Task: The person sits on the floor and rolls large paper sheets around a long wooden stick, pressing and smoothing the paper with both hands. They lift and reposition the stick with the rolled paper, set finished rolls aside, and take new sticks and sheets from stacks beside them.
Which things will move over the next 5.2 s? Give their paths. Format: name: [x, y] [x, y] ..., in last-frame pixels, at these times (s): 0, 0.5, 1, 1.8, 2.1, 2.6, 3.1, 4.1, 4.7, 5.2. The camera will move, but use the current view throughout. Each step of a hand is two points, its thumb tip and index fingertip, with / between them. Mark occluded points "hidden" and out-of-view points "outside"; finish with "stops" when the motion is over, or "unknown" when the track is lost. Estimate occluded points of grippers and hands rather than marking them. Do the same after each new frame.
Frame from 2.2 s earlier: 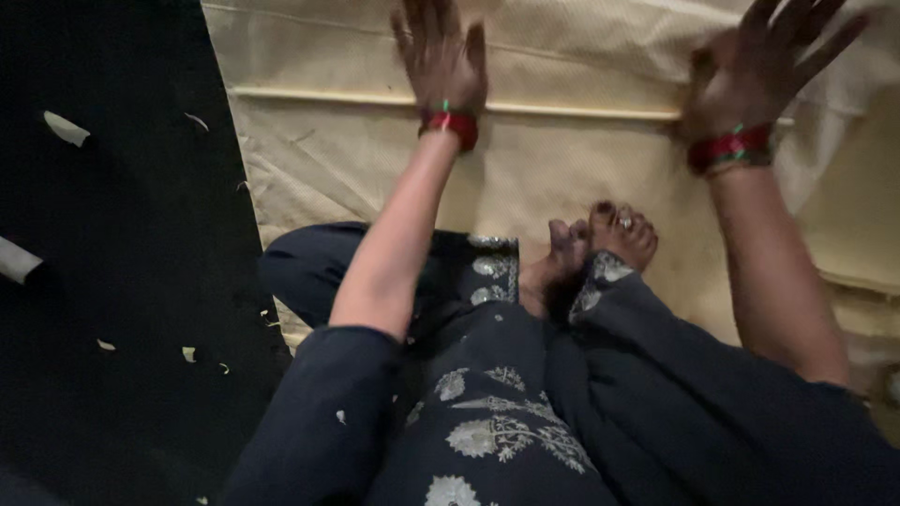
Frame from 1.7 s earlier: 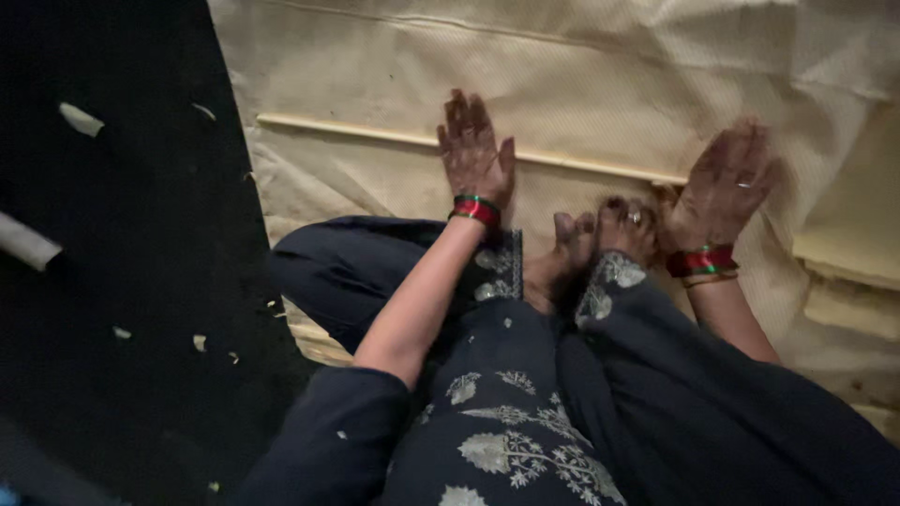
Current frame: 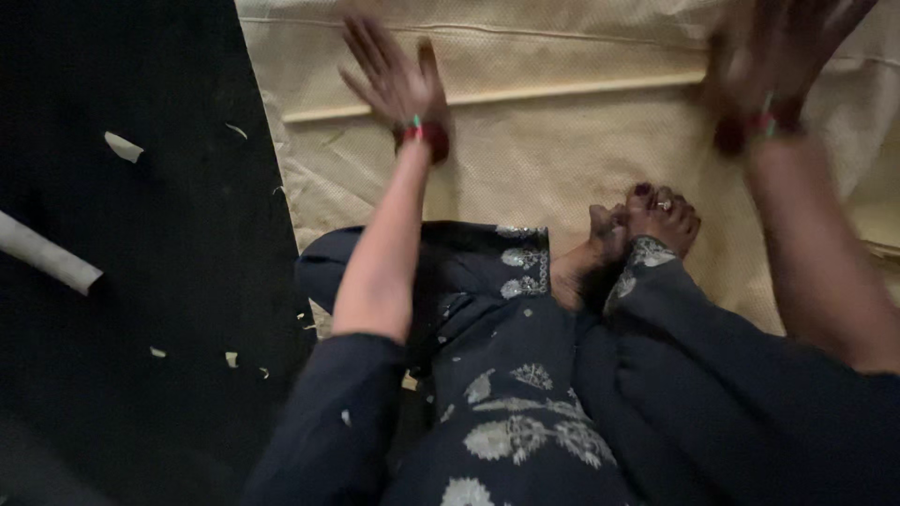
rolled tan paper tube: [541, 93] [541, 145] [556, 125] [543, 137] [546, 107] [547, 161] [553, 121] [535, 139] [566, 171] [555, 125]
left hand: [424, 48]/[368, 25] [378, 107]/[333, 80] [366, 32]/[315, 6] [344, 104]/[286, 89] [335, 79]/[276, 60] [505, 137]/[456, 99] [496, 81]/[450, 28] [409, 110]/[366, 81] [461, 165]/[415, 138] [453, 96]/[401, 56]

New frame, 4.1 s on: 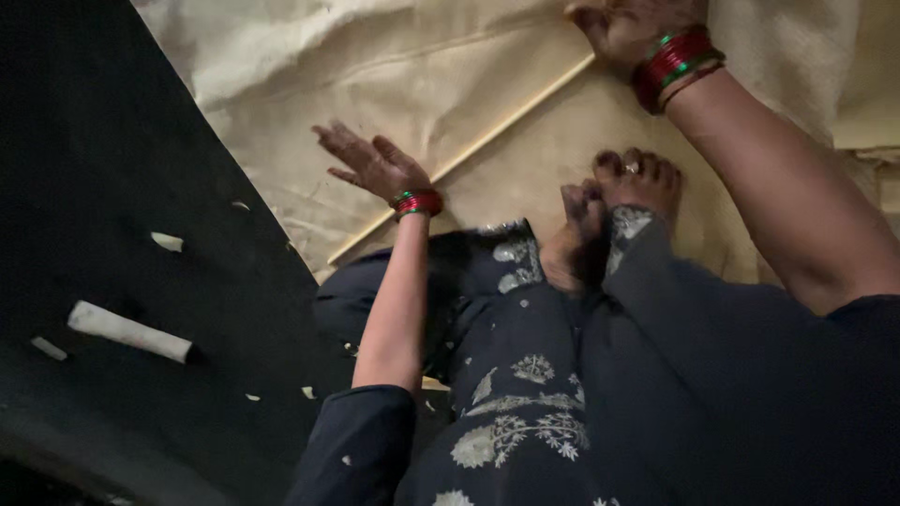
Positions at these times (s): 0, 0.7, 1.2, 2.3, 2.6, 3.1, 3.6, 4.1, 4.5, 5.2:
rolled tan paper tube: [506, 125] [547, 148] [520, 107] [518, 118] [516, 121] [517, 56] [552, 105] [489, 55] [507, 97] outside
left hand: [377, 136]/[333, 121] [445, 170]/[395, 158] [415, 110]/[357, 88] [359, 153]/[314, 130] [357, 140]/[307, 118] [341, 62]/[285, 30] [383, 167]/[344, 158] [312, 82]/[260, 78] [547, 81]/[526, 76] outside
right hand: [576, 24]/[599, 14] [679, 85]/[746, 5] [648, 50]/outside [678, 93]/[709, 26] [677, 95]/[721, 25] [678, 32]/outside [648, 88]/outside outside outside unknown

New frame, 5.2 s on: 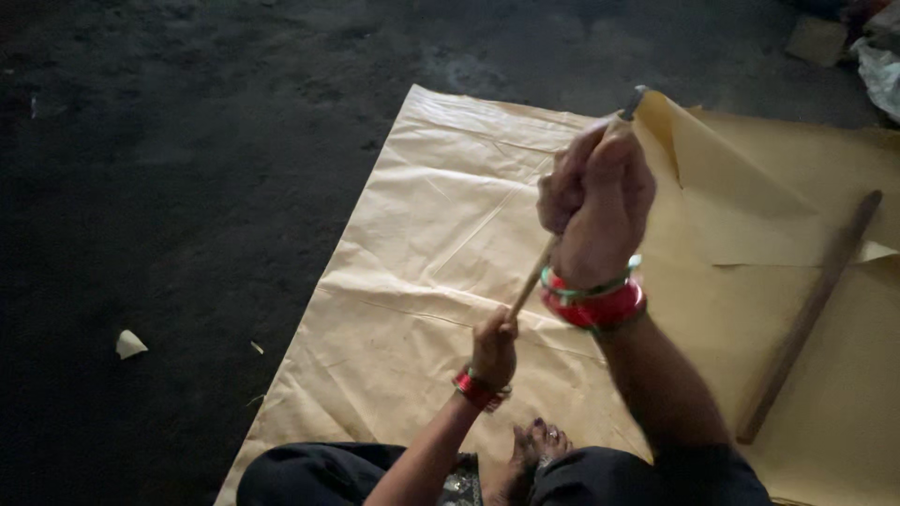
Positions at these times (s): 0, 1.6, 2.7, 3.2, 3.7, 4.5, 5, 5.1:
rolled tan paper tube: [546, 260] [177, 452] hidden hidden hidden hidden hidden hidden
thin metal rod: [633, 103] [776, 282] [635, 302] stops
large tan paper sheet: [780, 281] [780, 281] [780, 281] [780, 281] [780, 281] [887, 329] [869, 350] [876, 343]
dark wooden bar: [811, 316] [811, 316] [811, 316] [811, 316] [811, 316] [811, 316] [843, 356] [854, 352]
left hand: [516, 311]/[514, 327] [186, 484]/[182, 487] [500, 430]/[515, 412] [519, 440]/[533, 419] [603, 402]/[625, 372] [678, 409]/[660, 420] [662, 398]/[651, 402] [657, 386]/[648, 400]
right hand: [678, 124]/[625, 146] outside outside outside [648, 487]/[659, 449] [686, 497]/[732, 480] [742, 430]/[805, 426] [757, 424]/[814, 424]

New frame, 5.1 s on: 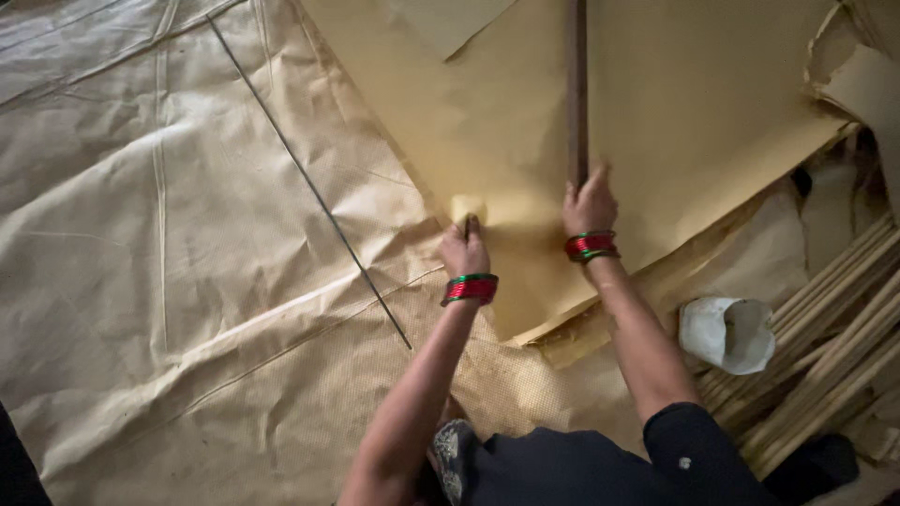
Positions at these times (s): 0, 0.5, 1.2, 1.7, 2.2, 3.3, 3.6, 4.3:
thin metal rod: [309, 183] [309, 183] [309, 183] hidden hidden [184, 285] [223, 256] [170, 363]
large tan paper sheet: [562, 126] [401, 236] [177, 284] [165, 306] [31, 350] [112, 266] [143, 277] outside
dark wooden bar: [577, 96] [577, 82] [551, 102] [531, 197] stops
left hand: [473, 215]/[477, 229] [201, 365]/[214, 369] [265, 423]/[253, 423] [306, 421]/[319, 415] [81, 377]/[100, 382] [125, 457]/[22, 505] [83, 485]/[61, 484] outside
right hand: [567, 180]/[605, 146] [588, 169]/[622, 136] [582, 154]/[623, 123] [420, 261]/[412, 242] [576, 238]/[575, 220] [367, 307]/[330, 283] [384, 292]/[354, 265] [332, 346]/[314, 331]

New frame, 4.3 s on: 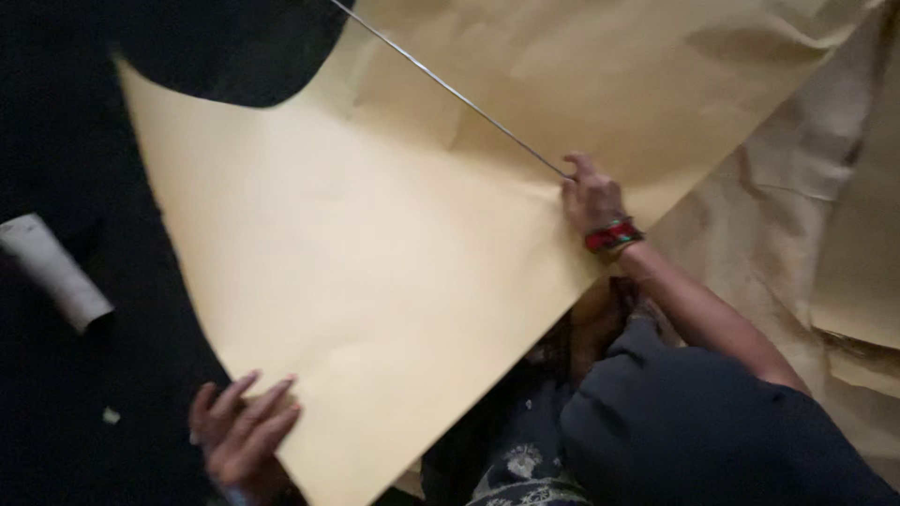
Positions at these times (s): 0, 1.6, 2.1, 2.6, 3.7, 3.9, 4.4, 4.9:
large tan paper sheet: [422, 204] [577, 51] [624, 63] [585, 60] [581, 60] [575, 77] [566, 122] [584, 145]
right hand: [565, 180]/[567, 154] [576, 276]/[578, 231] [588, 251]/[575, 224] [679, 227]/[695, 191] [676, 237]/[727, 200] [677, 256]/[728, 224] [741, 259]/[824, 242] [708, 260]/[747, 226]

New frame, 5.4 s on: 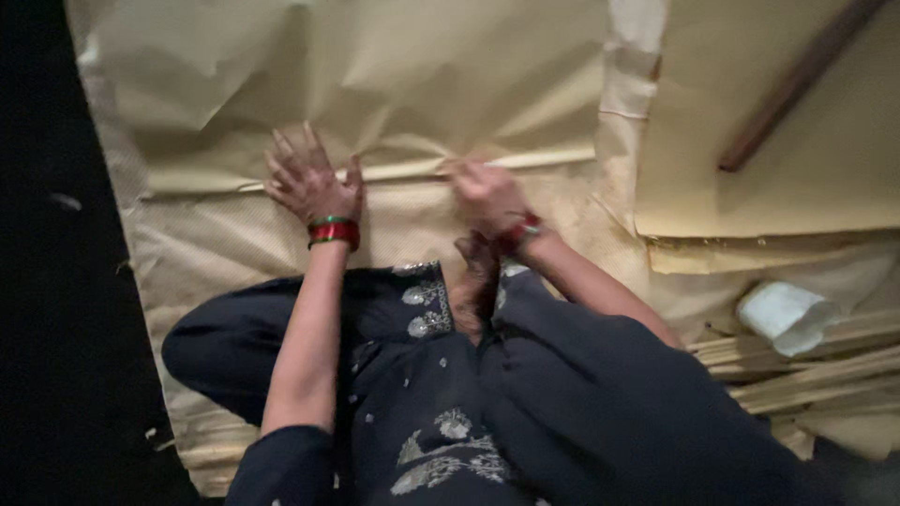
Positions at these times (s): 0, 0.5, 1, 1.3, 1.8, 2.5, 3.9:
large tan paper sheet: [366, 84] [363, 57] [382, 48] [377, 78] [374, 91] [397, 104] [403, 118]
left hand: [356, 157]/[313, 125] [273, 190]/[249, 184] [283, 186]/[257, 180] [377, 177]/[366, 165] [330, 188]/[309, 181] [358, 175]/[356, 165] [267, 201]/[259, 193]
right hand: [456, 187]/[448, 167] [480, 169]/[501, 163] [539, 144]/[557, 137] [413, 167]/[412, 165] [489, 155]/[502, 151] [411, 179]/[406, 175] [563, 161]/[583, 153]

